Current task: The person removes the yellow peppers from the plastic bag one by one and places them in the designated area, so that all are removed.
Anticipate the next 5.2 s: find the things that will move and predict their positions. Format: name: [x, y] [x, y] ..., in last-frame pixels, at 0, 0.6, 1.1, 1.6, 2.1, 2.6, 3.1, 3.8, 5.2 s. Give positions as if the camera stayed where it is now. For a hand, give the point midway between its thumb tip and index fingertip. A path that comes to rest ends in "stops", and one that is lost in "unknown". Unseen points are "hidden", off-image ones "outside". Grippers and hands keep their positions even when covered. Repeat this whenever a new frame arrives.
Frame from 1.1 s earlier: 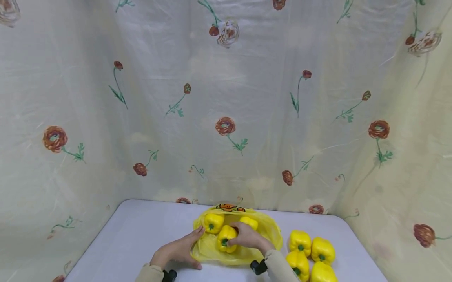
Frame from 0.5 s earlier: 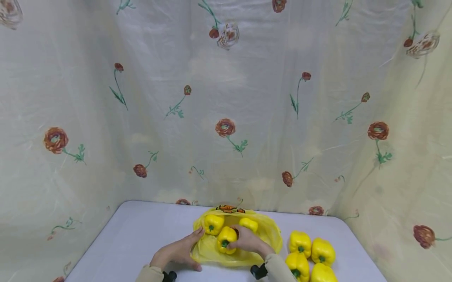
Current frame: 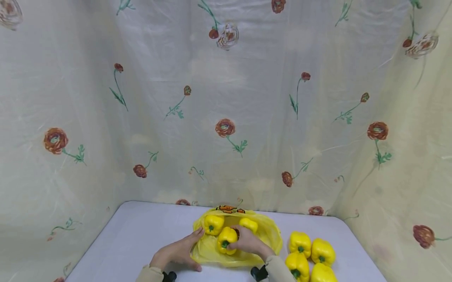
yellow bell pepper: [227, 240] [229, 238] [232, 236] [241, 234] [257, 234] [277, 235] [304, 239] [337, 246] [351, 270]
right hand: [232, 232] [232, 229] [236, 227] [245, 225] [259, 225] [278, 224] [304, 229] [336, 234] [348, 259]

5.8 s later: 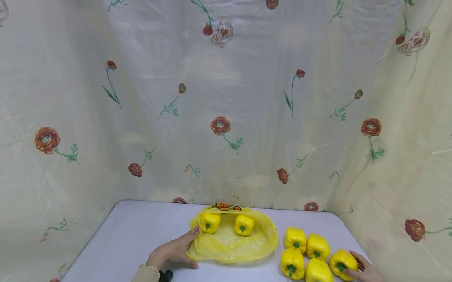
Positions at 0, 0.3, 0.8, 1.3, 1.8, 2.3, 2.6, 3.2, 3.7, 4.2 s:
right hand: [342, 254] [342, 254] [343, 248] [339, 234] [317, 225] [299, 219] [289, 217] [265, 212] [256, 210] [252, 209]

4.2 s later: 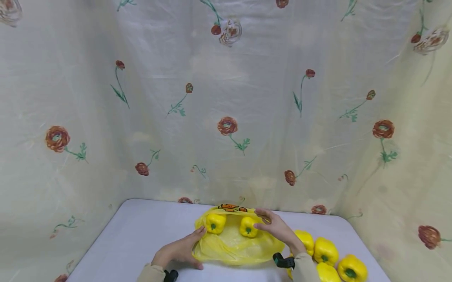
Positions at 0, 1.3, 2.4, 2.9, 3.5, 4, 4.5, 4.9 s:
right hand: [258, 211] [253, 214] [251, 214] [249, 217] [247, 222] stops

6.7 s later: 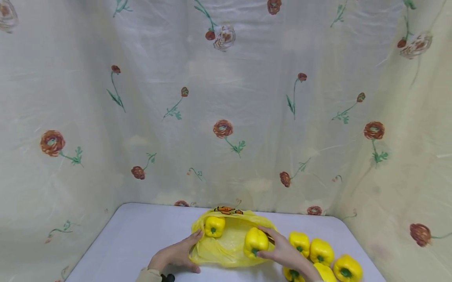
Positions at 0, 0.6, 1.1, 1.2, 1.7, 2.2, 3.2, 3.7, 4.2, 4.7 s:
yellow bell pepper: [256, 243] [266, 253] [266, 267] [265, 268] [258, 274] [254, 278] stops
right hand: [258, 231] [269, 242] [268, 255] [267, 255] [262, 264] [258, 270] unknown

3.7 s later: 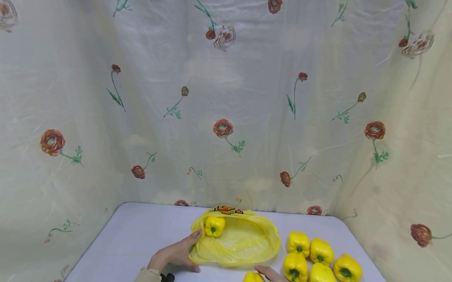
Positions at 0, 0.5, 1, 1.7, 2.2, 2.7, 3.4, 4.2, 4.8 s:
right hand: [258, 269] [259, 262] [256, 244] [251, 215] [246, 203] [238, 200] [226, 209] [224, 210] [221, 212]

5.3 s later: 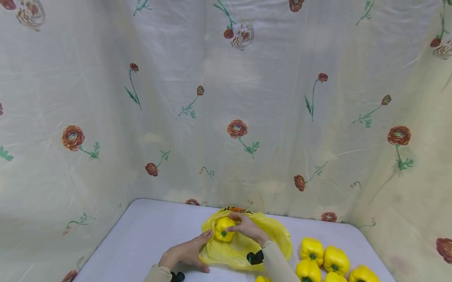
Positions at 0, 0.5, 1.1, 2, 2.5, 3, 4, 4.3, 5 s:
yellow bell pepper: [225, 230] [225, 230] [227, 237] [229, 239] [228, 237] [229, 235] [237, 233] [242, 232] [256, 232]
right hand: [232, 216] [231, 221] [232, 228] [234, 231] [233, 228] [233, 226] [241, 224] [246, 222] [259, 223]

